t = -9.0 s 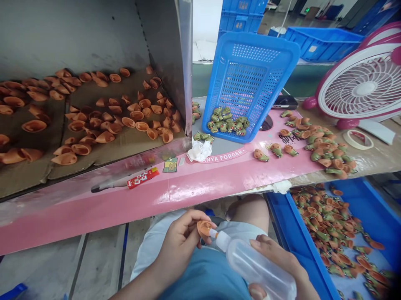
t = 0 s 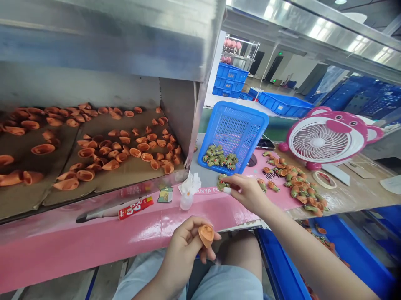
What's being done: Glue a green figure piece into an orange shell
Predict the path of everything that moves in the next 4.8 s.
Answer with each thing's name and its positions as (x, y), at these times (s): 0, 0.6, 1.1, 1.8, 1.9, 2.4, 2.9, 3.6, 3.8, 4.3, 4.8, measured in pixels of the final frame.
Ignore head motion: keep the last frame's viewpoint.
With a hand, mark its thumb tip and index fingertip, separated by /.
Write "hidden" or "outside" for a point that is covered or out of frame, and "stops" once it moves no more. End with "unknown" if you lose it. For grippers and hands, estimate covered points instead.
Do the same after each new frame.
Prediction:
orange shell: (206, 235) (213, 237) (214, 238) (213, 232) (209, 231) (209, 238) (210, 244) (207, 229) (212, 225) (219, 234) (233, 234)
green figure piece: (222, 182) (225, 234) (221, 236) (221, 232) (220, 230) (219, 238) (220, 245) (216, 231) (225, 227) (232, 242) (244, 244)
left hand: (210, 229)/(209, 230) (217, 233)/(218, 232) (216, 234)/(218, 235) (212, 231)/(216, 229) (209, 223)/(215, 229) (208, 225)/(214, 247) (209, 228)/(214, 257) (204, 217)/(212, 222) (202, 223)/(208, 217) (219, 228)/(220, 231) (237, 241)/(232, 223)
right hand: (226, 188)/(221, 183) (236, 242)/(223, 229) (230, 245)/(219, 232) (231, 241)/(222, 229) (228, 240)/(222, 228) (229, 248)/(220, 234) (227, 256)/(220, 242) (224, 244)/(216, 229) (226, 233)/(226, 224) (238, 253)/(234, 234) (249, 258)/(247, 245)

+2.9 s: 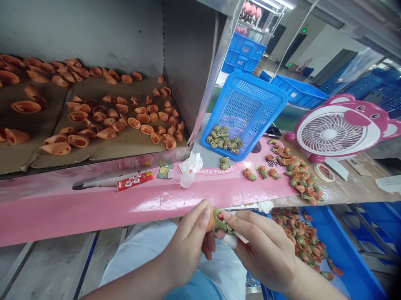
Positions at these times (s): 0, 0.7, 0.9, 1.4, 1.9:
orange shell: (211, 220) (208, 206) (214, 203) (220, 212) (234, 213)
green figure piece: (222, 222) (218, 209) (227, 206) (234, 219) (245, 222)
left hand: (211, 205)/(214, 232) (207, 194)/(213, 199) (204, 200)/(210, 195) (221, 206)/(221, 209) (238, 219)/(233, 203)
right hand: (229, 232)/(224, 219) (225, 221)/(219, 206) (228, 211)/(228, 203) (238, 230)/(236, 213) (249, 236)/(249, 223)

